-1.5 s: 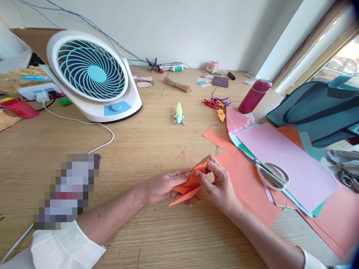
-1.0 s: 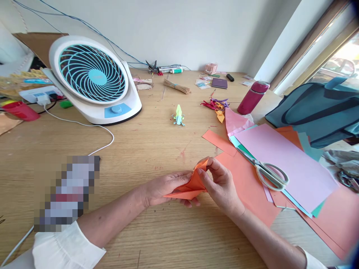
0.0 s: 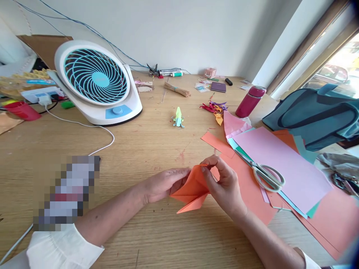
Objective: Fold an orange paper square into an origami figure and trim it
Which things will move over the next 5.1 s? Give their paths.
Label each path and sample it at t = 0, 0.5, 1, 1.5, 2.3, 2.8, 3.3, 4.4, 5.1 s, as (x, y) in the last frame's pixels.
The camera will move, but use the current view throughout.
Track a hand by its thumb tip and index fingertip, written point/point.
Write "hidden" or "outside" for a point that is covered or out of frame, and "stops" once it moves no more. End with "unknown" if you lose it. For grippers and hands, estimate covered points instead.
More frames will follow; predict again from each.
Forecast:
folded orange origami paper: (193, 188) (190, 183) (193, 185) (193, 183) (195, 187) (194, 192) (191, 205) (180, 200) (180, 206)
left hand: (194, 172)/(205, 178) (188, 192)/(194, 171) (188, 182)/(188, 183) (185, 179)/(187, 183) (186, 181)/(191, 182) (192, 177)/(192, 184) (200, 172)/(205, 179) (201, 173)/(198, 185) (197, 176)/(196, 187)
right hand: (206, 168)/(204, 171) (201, 170)/(201, 172) (201, 173)/(199, 174) (202, 169)/(201, 172) (204, 167)/(202, 170) (202, 167)/(199, 171) (198, 169)/(195, 176) (198, 171)/(196, 176) (197, 172)/(197, 178)

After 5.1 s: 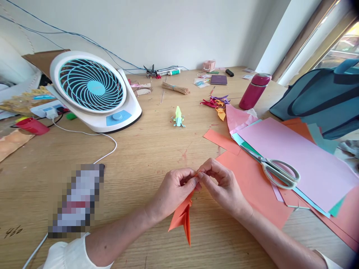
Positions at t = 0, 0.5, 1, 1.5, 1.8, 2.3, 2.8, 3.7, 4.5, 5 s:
folded orange origami paper: (183, 211) (193, 204) (201, 206) (197, 205) (195, 214) (195, 208) (195, 206) (199, 201) (198, 196) (199, 195)
left hand: (200, 178)/(200, 189) (204, 187)/(213, 185) (206, 198)/(208, 196) (198, 191)/(198, 197) (200, 198)/(203, 197) (191, 196)/(205, 200) (193, 197)/(206, 194) (193, 193)/(200, 195) (191, 191)/(193, 195) (189, 192)/(193, 195)
right hand: (199, 174)/(200, 180) (209, 167)/(210, 175) (208, 175)/(209, 180) (200, 189)/(198, 194) (195, 203)/(192, 208) (204, 207)/(195, 210) (203, 199)/(195, 202) (207, 195)/(203, 198) (206, 211)/(199, 215) (203, 218)/(197, 223)

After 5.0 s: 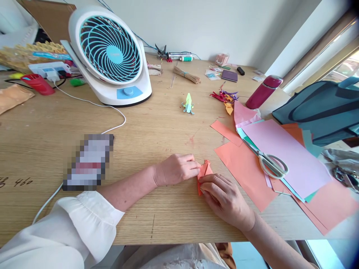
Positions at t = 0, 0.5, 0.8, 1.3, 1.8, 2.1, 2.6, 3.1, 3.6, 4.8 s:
folded orange origami paper: (204, 172) (204, 170) (202, 184) (206, 163) (206, 162) (208, 160) (209, 161) (209, 164) (207, 163) (205, 165)
left hand: (195, 169)/(197, 173) (200, 172)/(198, 169) (204, 173)/(203, 174) (203, 158)/(203, 159) (203, 157)/(205, 160) (202, 155)/(204, 157) (201, 154)/(203, 158) (205, 158)/(207, 160) (202, 157)/(205, 163) (201, 156)/(202, 161)
right hand: (206, 190)/(201, 193) (202, 194)/(197, 194) (210, 189)/(204, 190) (214, 155)/(213, 163) (213, 158)/(211, 160) (216, 158)/(214, 160) (216, 157)/(215, 161) (212, 159)/(212, 163) stops

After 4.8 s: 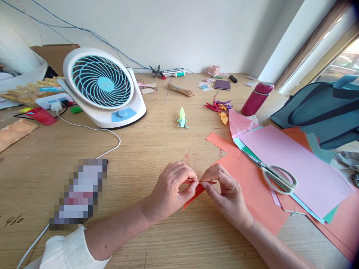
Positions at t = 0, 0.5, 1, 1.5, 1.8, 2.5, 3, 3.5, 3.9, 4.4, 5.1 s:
folded orange origami paper: (198, 190) (199, 189) (200, 188) (201, 187) (201, 189) (198, 187) (199, 184) (203, 179) (204, 170) (207, 167) (205, 170)
left hand: (194, 179)/(195, 185) (195, 180)/(196, 185) (195, 179)/(196, 184) (194, 179)/(197, 182) (195, 180)/(196, 186) (194, 179)/(196, 184) (192, 176)/(193, 182) (191, 173)/(193, 176) (188, 171)/(190, 174) (198, 178)/(197, 181) (198, 183)/(198, 185)
right hand: (204, 182)/(204, 186) (205, 181)/(205, 186) (206, 180)/(205, 185) (207, 177)/(205, 183) (204, 180)/(203, 185) (203, 179)/(201, 182) (206, 177)/(205, 181) (210, 173)/(209, 178) (218, 166)/(214, 158) (207, 173)/(201, 174) (210, 170)/(212, 186)

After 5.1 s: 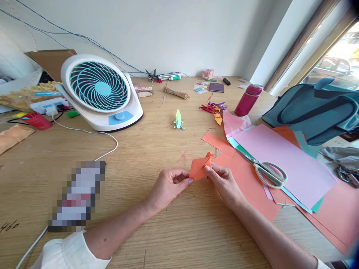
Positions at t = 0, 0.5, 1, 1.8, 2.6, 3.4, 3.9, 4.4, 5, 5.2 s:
folded orange origami paper: (201, 167) (202, 172) (200, 169) (192, 184) (186, 175) (188, 171) (188, 170) (188, 171) (194, 165) (196, 165)
left hand: (194, 180)/(195, 183) (199, 188)/(198, 191) (201, 188)/(196, 187) (194, 170)/(184, 178) (188, 161)/(183, 169) (195, 172)/(189, 179) (197, 177)/(190, 184) (196, 180)/(187, 184) (197, 181)/(188, 188) (199, 180)/(193, 188)
right hand: (205, 167)/(207, 182) (202, 172)/(200, 183) (198, 175)/(197, 181) (189, 188)/(203, 196) (188, 193)/(205, 199) (188, 192)/(204, 198) (188, 190)/(204, 198) (187, 194)/(198, 201) (188, 192)/(193, 197) (188, 191)/(194, 197)

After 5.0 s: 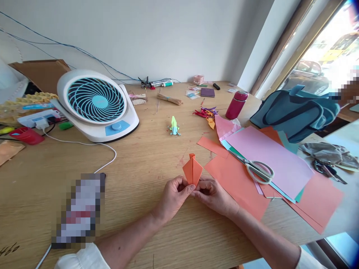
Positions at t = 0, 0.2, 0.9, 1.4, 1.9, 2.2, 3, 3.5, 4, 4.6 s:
folded orange origami paper: (192, 170) (194, 170) (194, 168) (189, 168) (196, 172) (194, 173) (190, 179) stops
left hand: (197, 184)/(188, 192) (198, 184)/(193, 191) (194, 178)/(190, 184) (189, 181)/(180, 184) (191, 185)/(188, 186) (187, 185)/(187, 185) (178, 182)/(185, 182) (184, 183)/(184, 181) (188, 188)/(187, 189) (189, 189)/(191, 188)
right hand: (189, 196)/(194, 200) (189, 195)/(194, 200) (194, 184)/(194, 190) (205, 173)/(203, 174) (205, 177)/(202, 168) (204, 178)/(199, 172) (199, 186)/(194, 179) (196, 188)/(195, 181) (198, 185)/(194, 181) (198, 186)/(193, 182)

